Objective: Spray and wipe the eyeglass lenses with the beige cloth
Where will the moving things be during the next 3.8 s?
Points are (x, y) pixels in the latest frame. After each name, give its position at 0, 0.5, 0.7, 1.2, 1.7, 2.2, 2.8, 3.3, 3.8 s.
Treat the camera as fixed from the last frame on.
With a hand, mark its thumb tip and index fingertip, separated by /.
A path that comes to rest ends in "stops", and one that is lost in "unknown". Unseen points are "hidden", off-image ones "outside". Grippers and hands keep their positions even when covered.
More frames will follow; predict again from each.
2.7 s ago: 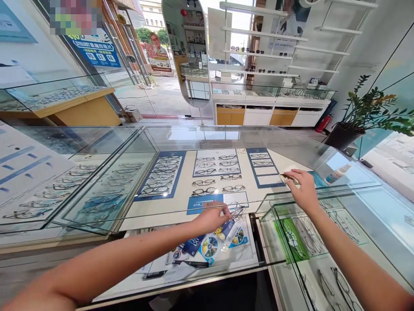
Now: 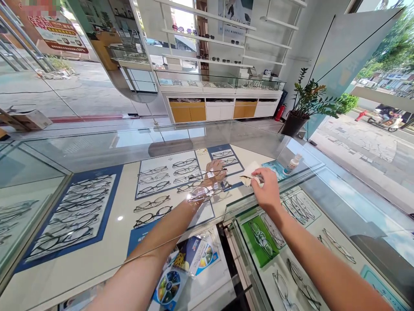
bunch of thin dark eyeglasses: (225, 157) (225, 157) (225, 157) (225, 159) (225, 158) (225, 157) (211, 206) (212, 264) (208, 158)
left hand: (225, 170)/(227, 164) (231, 162)/(227, 160) (229, 162)/(227, 161) (226, 160)/(227, 162) unknown

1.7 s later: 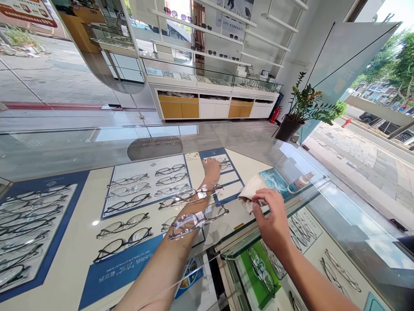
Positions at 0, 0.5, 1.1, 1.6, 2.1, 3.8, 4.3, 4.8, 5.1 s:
beige cleaning cloth: (252, 192) (252, 192) (252, 192) (252, 192) (252, 192) (261, 194) (257, 187) (111, 201) (24, 210)
small white spray bottle: (300, 183) (300, 183) (300, 183) (300, 183) (300, 183) (312, 183) (297, 175) (300, 179) (301, 184)
bunch of thin dark eyeglasses: (220, 165) (220, 165) (202, 223) outside (201, 165) hidden hidden (210, 166) (210, 166)
right hand: (257, 204)/(254, 201) (253, 205)/(253, 197) (256, 201)/(255, 196) (256, 200)/(255, 196) (256, 200)/(254, 196) (306, 182)/(319, 184) (293, 180)/(295, 177) (295, 182)/(295, 181) (292, 182)/(293, 187)

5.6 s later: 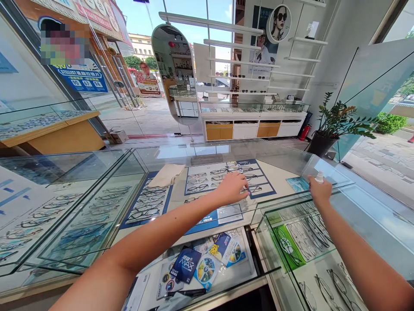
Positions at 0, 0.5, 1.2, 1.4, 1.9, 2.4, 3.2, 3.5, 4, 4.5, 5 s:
small white spray bottle: (319, 181) (319, 181) (200, 161) (201, 165) (196, 170) (223, 154) (281, 165) stops
thin-rimmed tagged eyeglasses: (242, 191) (231, 177) (174, 151) (179, 152) (184, 154) (187, 157) (249, 183) (254, 182) stops
bunch of thin metal eyeglasses: hidden hidden hidden hidden hidden hidden hidden (229, 198) (230, 197) (229, 196) (231, 215)
left hand: (248, 192)/(246, 190) (236, 181)/(235, 183) (174, 151)/(174, 153) (176, 151)/(177, 154) (179, 153)/(180, 156) (184, 155)/(186, 158) (247, 184)/(245, 187) (257, 244)/(252, 249) (230, 201)/(228, 201) (229, 198)/(227, 193) (227, 222)/(226, 223)
right hand: (308, 176)/(310, 182) (307, 178)/(310, 184) (193, 163)/(196, 165) (192, 167)/(197, 169) (187, 175)/(195, 176) (215, 159)/(219, 162) (276, 166)/(280, 169) stops

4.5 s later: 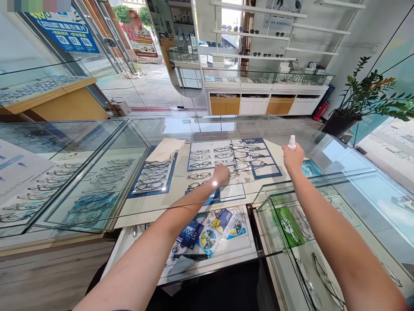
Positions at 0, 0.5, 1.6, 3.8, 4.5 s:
bunch of thin metal eyeglasses: (232, 175) (233, 195) (220, 162) (238, 166) (238, 166)
bunch of round-rimmed eyeglasses: (223, 158) (223, 158) hidden (219, 177) (216, 148)
left hand: (231, 177)/(229, 172) (228, 201)/(227, 201) (219, 171)/(215, 166) (221, 185)/(224, 181) (210, 152)/(214, 150)

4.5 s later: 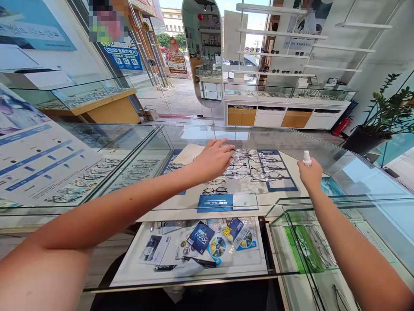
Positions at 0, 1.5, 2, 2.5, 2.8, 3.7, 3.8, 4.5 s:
bunch of dark-rimmed eyeglasses: hidden hidden hidden (237, 175) (242, 203) (235, 144) (236, 145) (232, 147)

